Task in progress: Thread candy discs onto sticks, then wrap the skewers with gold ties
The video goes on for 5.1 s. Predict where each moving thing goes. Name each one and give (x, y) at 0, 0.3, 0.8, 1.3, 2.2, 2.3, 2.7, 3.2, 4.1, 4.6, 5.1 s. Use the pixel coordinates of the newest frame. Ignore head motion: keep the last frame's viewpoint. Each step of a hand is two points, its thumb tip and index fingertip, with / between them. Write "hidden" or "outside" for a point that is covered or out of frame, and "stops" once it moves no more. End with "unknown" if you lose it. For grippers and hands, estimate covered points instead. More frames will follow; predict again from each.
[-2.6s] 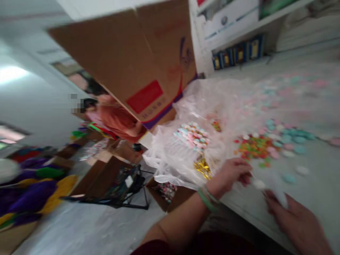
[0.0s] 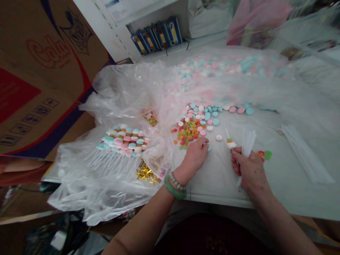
bundle of white sticks: (246, 149) (246, 148) (244, 149) (245, 148) (212, 164) (208, 165) (210, 164) (210, 163) (207, 158) (202, 151) (222, 157)
candy skewer with white base disc: (231, 144) (230, 143) (229, 143) (230, 143) (200, 160) (197, 161) (197, 160) (199, 160) (196, 158) (195, 156) (207, 154)
blue candy disc: (209, 148) (209, 148) hidden hidden (182, 145) (181, 148) (184, 149) (188, 150) (188, 152) (191, 151) (203, 150)
left hand: (207, 145)/(209, 146) (203, 138)/(204, 138) (208, 148)/(211, 147) (208, 153)/(212, 141) (184, 142)/(183, 141) (183, 143)/(183, 144) (185, 145)/(186, 147) (189, 149)/(193, 149) (188, 147)/(193, 149) (191, 146)/(196, 150) (174, 145)/(174, 140)
right hand: (231, 150)/(233, 152) (230, 149)/(233, 152) (230, 150)/(232, 152) (230, 150)/(232, 152) (209, 169)/(206, 169) (206, 170)/(203, 171) (207, 170)/(205, 172) (207, 169)/(206, 172) (204, 166)/(202, 170) (199, 161)/(199, 165) (211, 162)/(213, 164)

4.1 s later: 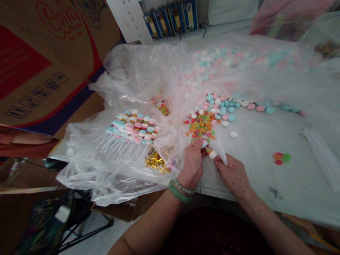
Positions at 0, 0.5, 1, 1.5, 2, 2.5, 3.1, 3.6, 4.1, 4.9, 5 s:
bundle of white sticks: (222, 153) (216, 145) (239, 153) (239, 152) (237, 151) (236, 151) (224, 157) (222, 158) (219, 156) (264, 152) (263, 150)
candy skewer with white base disc: (210, 152) (209, 149) (222, 148) (223, 148) (220, 148) (219, 148) (209, 156) (209, 156) (206, 150) (245, 141) (244, 141)
blue candy disc: (205, 144) (207, 144) (219, 144) (220, 144) (218, 145) (217, 145) (207, 153) (207, 154) (204, 148) (244, 139) (244, 139)
left hand: (204, 139)/(207, 142) (207, 139)/(210, 143) (186, 136)/(186, 131) (188, 136)/(188, 137) (193, 140)/(196, 141) (192, 142)/(193, 144) (200, 141)/(199, 146) (202, 144)/(201, 148) (202, 138)/(204, 145) (215, 121)/(215, 122) (216, 121)/(214, 122)
right hand: (217, 161)/(215, 164) (213, 155)/(211, 158) (226, 157)/(227, 159) (226, 158)/(227, 158) (224, 158)/(226, 159) (224, 159)/(226, 159) (217, 165)/(215, 167) (217, 166)/(214, 168) (214, 163)/(211, 165) (248, 151)/(247, 153) (247, 150)/(247, 153)

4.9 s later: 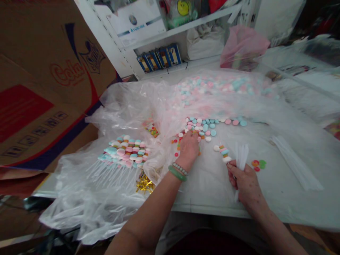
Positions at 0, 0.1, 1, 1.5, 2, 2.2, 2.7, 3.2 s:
bundle of white sticks: (241, 162) (240, 161) (239, 159) (232, 162) (219, 174) (209, 182) (209, 181) (207, 177)
candy skewer with white base disc: (225, 154) (224, 154) (224, 151) (215, 158) (202, 172) (194, 176) stops
blue candy disc: (224, 152) (224, 152) (224, 149) (215, 157) (201, 170) (193, 175) stops
left hand: (199, 139)/(200, 139) (200, 139)/(199, 140) (212, 142)/(214, 143) (194, 166)/(198, 162) (184, 163)/(187, 156) (178, 161)/(181, 157) (180, 163)/(184, 158) (187, 168)/(192, 163)
right hand: (227, 163)/(229, 165) (227, 163)/(229, 165) (227, 161)/(229, 163) (220, 170)/(222, 171) (210, 184)/(211, 186) (203, 189)/(204, 192) (203, 189)/(204, 191) (202, 185)/(203, 190)

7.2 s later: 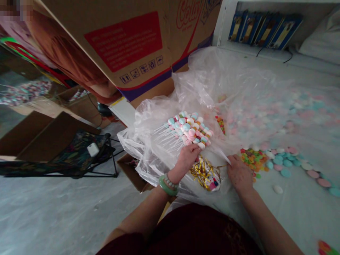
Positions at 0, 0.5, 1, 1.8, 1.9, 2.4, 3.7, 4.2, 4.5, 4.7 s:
bundle of white sticks: (226, 159) (224, 139) (230, 140) (225, 143) (227, 143) (209, 167) (207, 172) (205, 177) stops
candy skewer with white base disc: (202, 138) (208, 138) (200, 133) (208, 140) stops
bunch of gold twist ties: (205, 174) (205, 174) (205, 174) (205, 174) (205, 174) (201, 176) (204, 182) (203, 178) (202, 182) (203, 183)
left hand: (199, 150)/(199, 156) (207, 147)/(207, 152) (197, 140)/(199, 145) (198, 149)/(198, 150) (198, 147)/(197, 149) (187, 163)/(187, 163) (201, 154)/(201, 155) (195, 149)/(197, 150) stops
right hand: (232, 165)/(227, 164) (223, 150)/(219, 142) (229, 147)/(226, 139) (227, 150)/(226, 147) (228, 151)/(227, 150) (211, 172)/(211, 168) (210, 178)/(203, 169) (215, 182)/(204, 174) (198, 171)/(189, 166) (195, 168)/(187, 162)

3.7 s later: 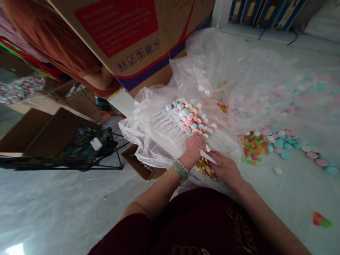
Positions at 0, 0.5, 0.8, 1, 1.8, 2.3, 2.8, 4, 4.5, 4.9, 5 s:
bundle of white sticks: (208, 157) (207, 162) (205, 162) (204, 162) (201, 163) (233, 167) (252, 170) (307, 193) (318, 197) (288, 184) (288, 184)
single white stick: hidden hidden hidden hidden hidden hidden (225, 155) (291, 180) (301, 188) (274, 173) (273, 171)
blue and white candy disc: hidden hidden hidden hidden hidden hidden hidden hidden (284, 170) (277, 158) (272, 155)
bunch of gold twist ties: (206, 166) (204, 162) (204, 166) (204, 167) (212, 167) (232, 156) stops
left hand: (202, 140)/(202, 142) (196, 136)/(197, 138) (195, 135)/(196, 138) (195, 135)/(196, 138) (197, 138)/(197, 138) (237, 173)/(230, 173) (232, 162)/(227, 162) (290, 155)/(290, 151) (282, 172)/(288, 172) (283, 155)/(279, 154) (278, 154)/(275, 153)
right hand: (211, 162)/(204, 155) (216, 166)/(206, 159) (200, 156)/(191, 153) (197, 154)/(188, 149) (216, 163)/(205, 157) (220, 176)/(222, 186) (242, 174)/(237, 171) (292, 186)/(288, 187) (303, 187)/(297, 189) (281, 185)/(273, 181) (281, 184)/(271, 180)

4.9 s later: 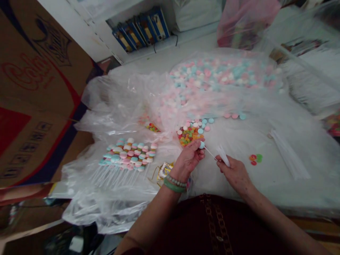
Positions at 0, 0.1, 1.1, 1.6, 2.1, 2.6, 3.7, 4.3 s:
bundle of white sticks: (224, 157) (223, 157) (223, 153) (223, 150) (225, 149) (224, 151) (217, 160) (215, 160)
single white stick: (211, 154) (210, 154) (212, 156) (214, 156) (216, 155) (215, 157) (207, 160) (206, 160)
blue and white candy disc: (202, 145) (198, 144) (207, 148) (213, 152) (213, 152) (212, 153) (207, 159) (207, 161)
left hand: (201, 141)/(203, 139) (199, 142)/(201, 140) (205, 145)/(208, 147) (213, 150)/(216, 156) (199, 154)/(199, 152) (195, 156)/(196, 154) (199, 151)/(199, 151) (206, 155)/(204, 161)
right hand: (218, 162)/(216, 161) (217, 162)/(214, 162) (217, 160)/(216, 163) (216, 158)/(216, 162) (217, 157)/(218, 159) (216, 159)/(217, 161) (213, 166)/(212, 167) (212, 165)/(211, 168)

